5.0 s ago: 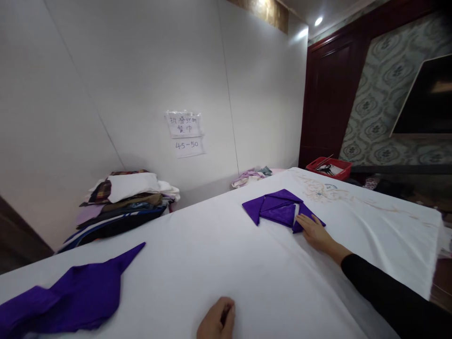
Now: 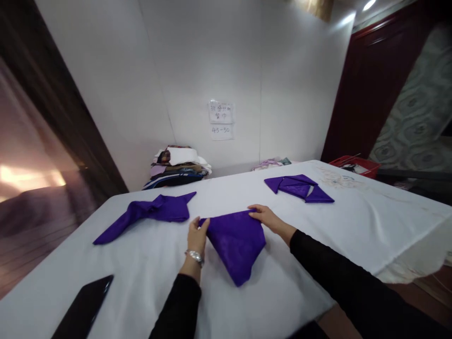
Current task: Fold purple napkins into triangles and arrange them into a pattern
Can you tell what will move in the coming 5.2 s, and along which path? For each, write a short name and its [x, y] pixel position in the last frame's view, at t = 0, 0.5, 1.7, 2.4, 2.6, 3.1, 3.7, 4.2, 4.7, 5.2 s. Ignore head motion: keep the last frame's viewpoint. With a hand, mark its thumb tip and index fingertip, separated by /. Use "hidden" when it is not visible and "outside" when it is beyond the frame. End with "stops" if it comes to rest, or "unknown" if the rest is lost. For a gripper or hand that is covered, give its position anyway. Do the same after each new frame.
purple cloth napkin: [237, 242] [244, 250] [245, 225] [247, 243] [248, 240] [248, 241] [247, 225] [243, 240] [237, 228] [245, 251]
left hand: [209, 218]/[203, 216] [224, 238]/[218, 227] [203, 252]/[207, 245] [209, 258]/[206, 247] [211, 257]/[208, 249] [218, 254]/[215, 246] [203, 260]/[202, 247] [199, 265]/[199, 252] [184, 254]/[185, 244] [175, 324]/[175, 298]
right hand: [251, 215]/[249, 210] [257, 228]/[254, 218] [272, 209]/[273, 205] [250, 250]/[245, 241] [245, 268]/[241, 262] [245, 252]/[248, 261] [273, 213]/[270, 214] [266, 217]/[264, 213] [267, 194]/[268, 197] [291, 230]/[291, 227]

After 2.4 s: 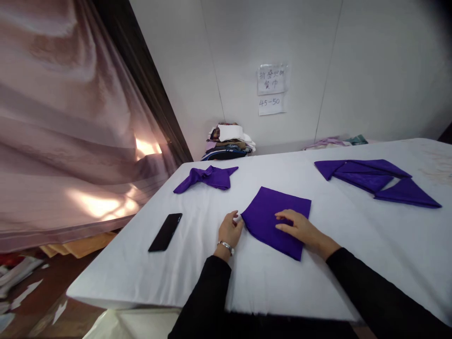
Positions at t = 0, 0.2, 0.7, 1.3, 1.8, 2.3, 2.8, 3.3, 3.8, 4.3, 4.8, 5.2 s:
purple cloth napkin: [277, 219] [279, 217] [278, 218] [279, 204] [273, 216] [268, 203] [273, 226] [275, 226] [265, 238] [262, 239] [259, 225] [273, 217]
left hand: [241, 221]/[239, 212] [243, 221]/[241, 214] [248, 220]/[247, 214] [236, 221]/[236, 211] [232, 223]/[233, 214] [221, 212]/[223, 205] [213, 254]/[214, 239] [213, 246]/[223, 242] [210, 219]/[214, 217] [215, 188]/[219, 188] [204, 174]/[205, 180] [222, 163]/[222, 169]
right hand: [278, 227]/[274, 217] [270, 239]/[268, 234] [272, 226]/[274, 235] [313, 198]/[310, 198] [304, 201]/[302, 196] [311, 177]/[312, 181] [335, 221]/[336, 218] [322, 249]/[316, 243] [333, 230]/[325, 222] [285, 250]/[271, 219] [343, 179]/[342, 175] [304, 154]/[303, 154]

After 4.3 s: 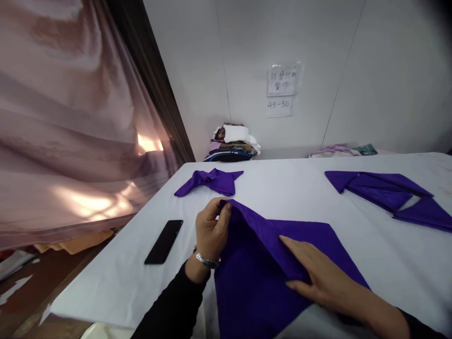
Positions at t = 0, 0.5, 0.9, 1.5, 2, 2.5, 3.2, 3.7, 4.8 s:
purple cloth napkin: [279, 268] [274, 247] [283, 230] [281, 227] [284, 229] [284, 235] [284, 236] [289, 239] [306, 255]
left hand: [227, 204]/[230, 203] [212, 184]/[213, 190] [229, 168]/[229, 174] [220, 238]/[228, 232] [228, 242]/[231, 244] [227, 244]/[229, 245] [217, 266]/[231, 253] [221, 259]/[231, 252] [229, 276]/[218, 291]
right hand: [301, 277]/[286, 239] [371, 201]/[367, 194] [318, 164]/[317, 164] [366, 253]/[352, 243] [345, 244]/[339, 242] [360, 261]/[345, 248] [384, 283]/[365, 266] [365, 264]/[353, 253] unknown

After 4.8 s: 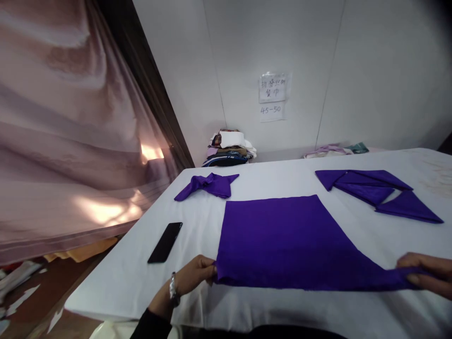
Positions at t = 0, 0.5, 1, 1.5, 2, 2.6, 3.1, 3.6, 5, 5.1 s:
purple cloth napkin: [286, 245] [284, 223] [283, 222] [282, 225] [276, 219] stops

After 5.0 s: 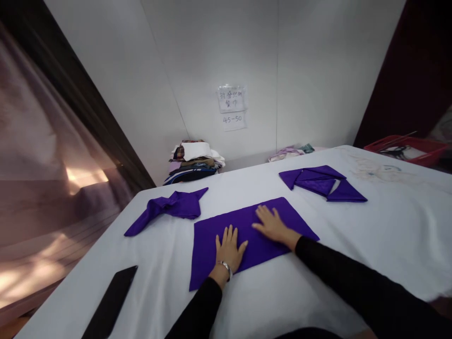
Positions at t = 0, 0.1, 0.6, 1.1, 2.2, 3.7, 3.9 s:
left hand: [243, 240]/[234, 228] [245, 244]/[238, 231] [193, 274]/[203, 257] [234, 234]/[229, 222] [200, 236]/[203, 226] [195, 237]/[190, 231] [234, 241]/[226, 229]
right hand: [256, 225]/[257, 211] [246, 242]/[245, 224] [295, 228]/[294, 214] unknown

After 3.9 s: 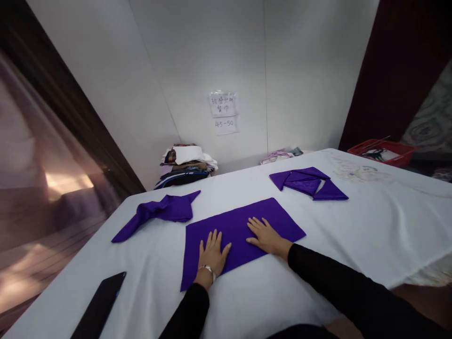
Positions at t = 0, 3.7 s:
right hand: [249, 238]/[247, 222] [282, 181]/[282, 180]

